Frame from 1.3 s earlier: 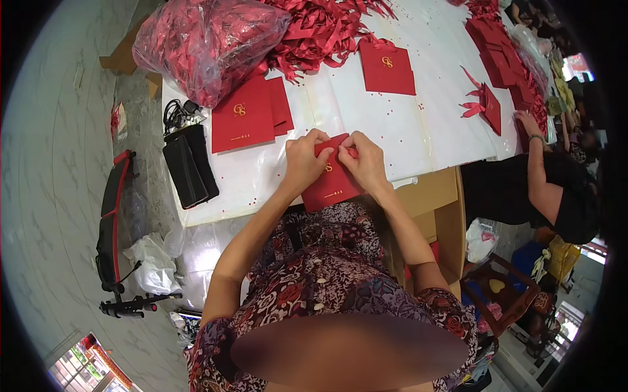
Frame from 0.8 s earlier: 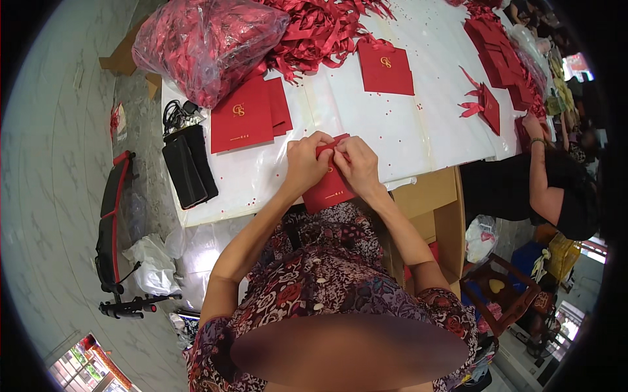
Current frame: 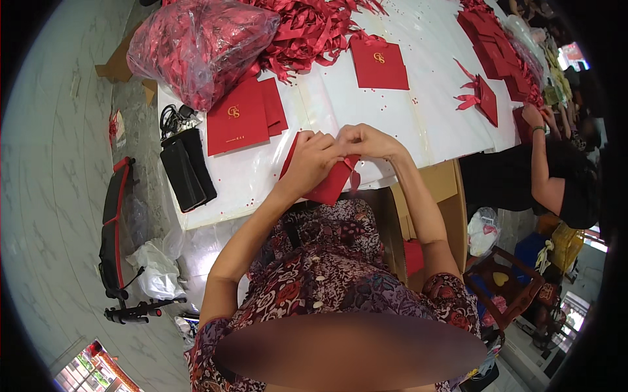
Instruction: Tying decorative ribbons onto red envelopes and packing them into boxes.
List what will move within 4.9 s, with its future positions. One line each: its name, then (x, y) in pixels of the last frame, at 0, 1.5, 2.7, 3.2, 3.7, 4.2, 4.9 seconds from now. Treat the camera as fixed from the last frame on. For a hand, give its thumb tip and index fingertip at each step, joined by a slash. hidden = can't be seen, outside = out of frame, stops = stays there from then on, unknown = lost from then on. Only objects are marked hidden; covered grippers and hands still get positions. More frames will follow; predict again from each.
red paper gift bag with gold logo: (322, 174) (321, 166) (336, 171) (337, 173) (341, 169) (328, 182) (324, 179)
red satin ribbon: (352, 174) (323, 153) (326, 143) (322, 146) (323, 143) (336, 177) (328, 165)
left hand: (340, 159)/(341, 155) (312, 134)/(321, 143) (322, 166)/(314, 139) (314, 154)/(314, 144) (311, 150)/(311, 144) (318, 157)/(320, 153) (313, 137)/(312, 131)
right hand: (340, 152)/(339, 153) (326, 164)/(324, 157) (325, 149)/(328, 145) (323, 153)/(327, 151) (319, 151)/(326, 150) (325, 149)/(325, 152) (337, 119)/(344, 122)

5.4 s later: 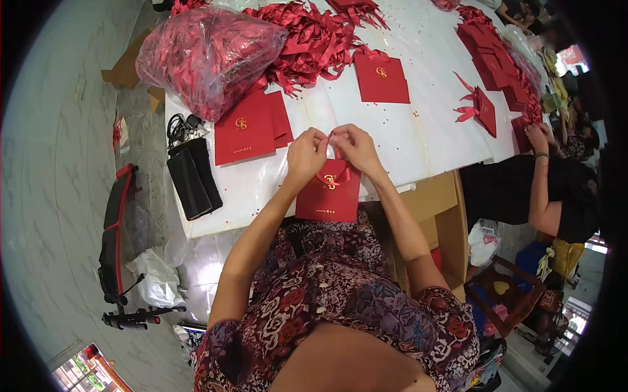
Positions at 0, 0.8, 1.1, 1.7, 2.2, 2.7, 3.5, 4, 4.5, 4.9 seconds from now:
red paper gift bag with gold logo: (328, 191) (340, 150) (333, 148) (328, 156) (329, 157) (328, 155) (332, 155) (332, 171) (337, 180) (330, 185)
red satin ribbon: (336, 178) (357, 147) (362, 115) (334, 126) stops
red satin ribbon: hidden hidden hidden hidden (348, 69) (348, 69) (358, 75) (399, 139) (357, 157) (344, 158)
small pile of red bags with ribbon handles: (382, 77) (382, 77) (382, 77) (389, 81) (381, 73) (396, 66) stops
left hand: (325, 140)/(320, 138) (333, 159)/(329, 145) (324, 157)/(321, 148) (330, 189)/(334, 160) (341, 189)/(336, 162) (343, 190)/(337, 162) (329, 184)/(323, 155) (330, 181)/(325, 161) (339, 162)/(340, 144) (334, 160)/(337, 153)
right hand: (335, 138)/(336, 137) (373, 112)/(367, 114) (373, 92)/(371, 92) (406, 91)/(417, 88) (400, 77)/(405, 75) (413, 72)/(418, 69) (360, 90)/(359, 86) (392, 144)/(387, 140) (350, 157)/(355, 156) (344, 160)/(350, 156)

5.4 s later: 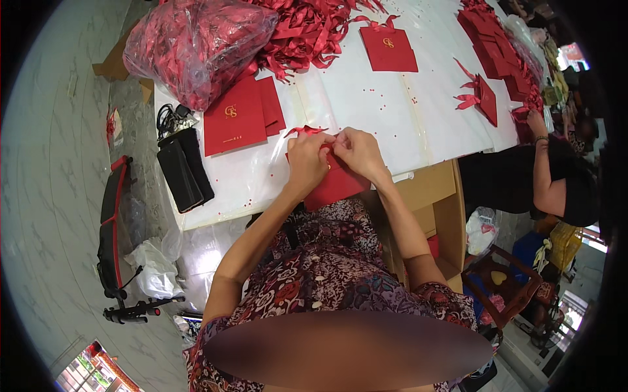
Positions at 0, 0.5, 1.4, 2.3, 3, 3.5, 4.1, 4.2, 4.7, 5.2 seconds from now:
red paper gift bag with gold logo: (329, 176) (321, 175) (323, 171) (317, 163) (317, 163) (326, 162) (337, 159) (336, 159) (330, 171) (324, 175)
red satin ribbon: (334, 143) (361, 172) (342, 159) (341, 148) (328, 130) (353, 133) (353, 132) (352, 132) (341, 167) (330, 169)
left hand: (326, 148)/(329, 136) (328, 146)/(326, 141) (339, 150)/(338, 147) (343, 168)/(341, 166) (310, 145)/(308, 143) (309, 144)/(304, 130) (309, 141)/(306, 137) (310, 141)/(307, 137) (321, 147)/(320, 140) (321, 147)/(320, 142)
right hand: (336, 146)/(341, 143) (338, 143)/(340, 138) (343, 112)/(343, 117) (340, 129)/(341, 136) (311, 156)/(312, 146) (318, 141)/(323, 139) (317, 145)/(321, 144) (318, 146)/(322, 142) (329, 135)/(329, 137) (319, 130)/(320, 136)

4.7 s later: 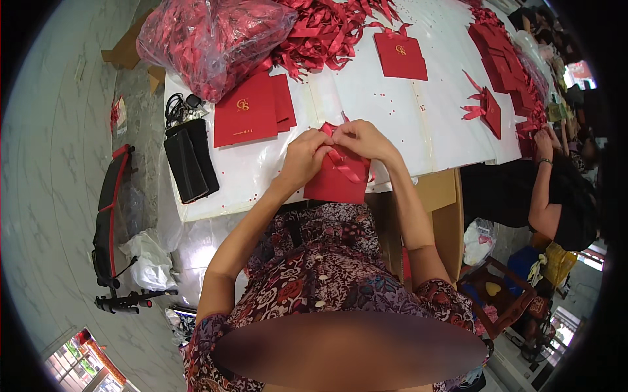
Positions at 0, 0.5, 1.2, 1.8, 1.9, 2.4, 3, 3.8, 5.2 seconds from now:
red paper gift bag with gold logo: (338, 171) (331, 175) (334, 174) (332, 170) (330, 170) (352, 138) (348, 104) (407, 57) (381, 44)
red satin ribbon: (345, 170) (335, 171) (339, 166) (340, 164) (339, 165) (358, 129) (347, 76) hidden hidden
stack of flat red paper bags: (429, 256) (429, 256) (429, 256) (429, 256) (429, 256) (429, 256) (429, 256) (429, 256) (387, 252)
left hand: (329, 147)/(328, 140) (329, 148)/(329, 143) (331, 124)/(322, 120) (332, 124)/(333, 117) (332, 125)/(333, 118) (341, 139)/(331, 118) (343, 110)/(329, 97) (343, 160)/(350, 147) (346, 213)/(359, 219)
right hand: (337, 136)/(337, 138) (328, 130)/(328, 137) (342, 121)/(353, 123) (338, 118)/(337, 119) (338, 117)/(335, 120) (377, 89)/(373, 92) (387, 116)/(391, 109) (418, 76)/(432, 74) (389, 255)/(394, 252)

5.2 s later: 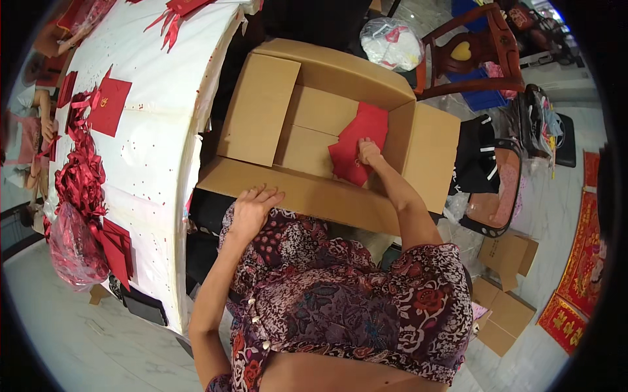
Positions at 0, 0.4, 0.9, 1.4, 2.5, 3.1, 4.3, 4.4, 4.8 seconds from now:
stack of flat red paper bags: (353, 155) (346, 168) (350, 172) (356, 164) (133, 222) (132, 223) (149, 245) (149, 251) (131, 251)
left hand: (266, 206)/(280, 195) (264, 223)/(276, 212) (266, 223)/(277, 212) (272, 216)/(278, 204) (168, 210)/(148, 212) (176, 209)/(161, 205) (174, 238)/(165, 230) (173, 243)/(164, 236) (170, 232)/(126, 244)
right hand: (358, 154)/(358, 146) (346, 154)/(338, 134) (353, 157)/(349, 149) (358, 156)/(353, 151) (172, 180)/(140, 170) (155, 164)/(129, 163) (162, 84)/(154, 67) (156, 85)/(147, 68) (131, 191)/(137, 193)

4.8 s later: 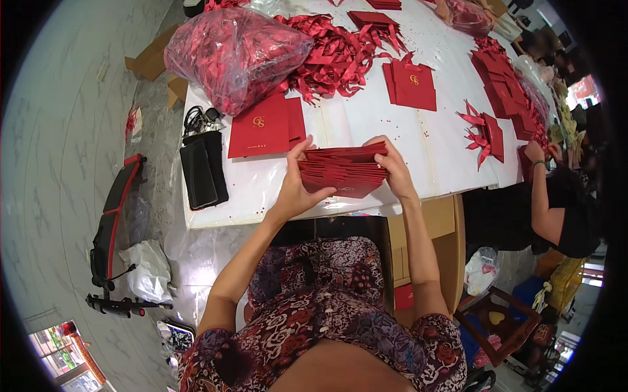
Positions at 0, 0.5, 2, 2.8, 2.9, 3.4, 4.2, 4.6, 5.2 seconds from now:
stack of flat red paper bags: (341, 171) (350, 179) (280, 128) stops
stack of flat red paper bags: (404, 296) (404, 296) (404, 296) (413, 293) (411, 293) (410, 298) (441, 248) (364, 213) (358, 204)
left hand: (334, 188)/(307, 140) (341, 197)/(325, 160) (310, 161)/(319, 129) (364, 282)/(373, 285) (362, 284)/(373, 286) (362, 287)/(372, 288) (383, 229)/(383, 228) (325, 172)/(334, 176) (338, 195)/(341, 169)
right hand: (378, 150)/(365, 149) (358, 186)/(367, 159) (417, 232)/(418, 229) (392, 283)/(398, 277) (393, 284)/(398, 277) (397, 290)/(401, 282) (431, 261)/(443, 253) (369, 214)/(369, 204) (384, 175)/(395, 157)

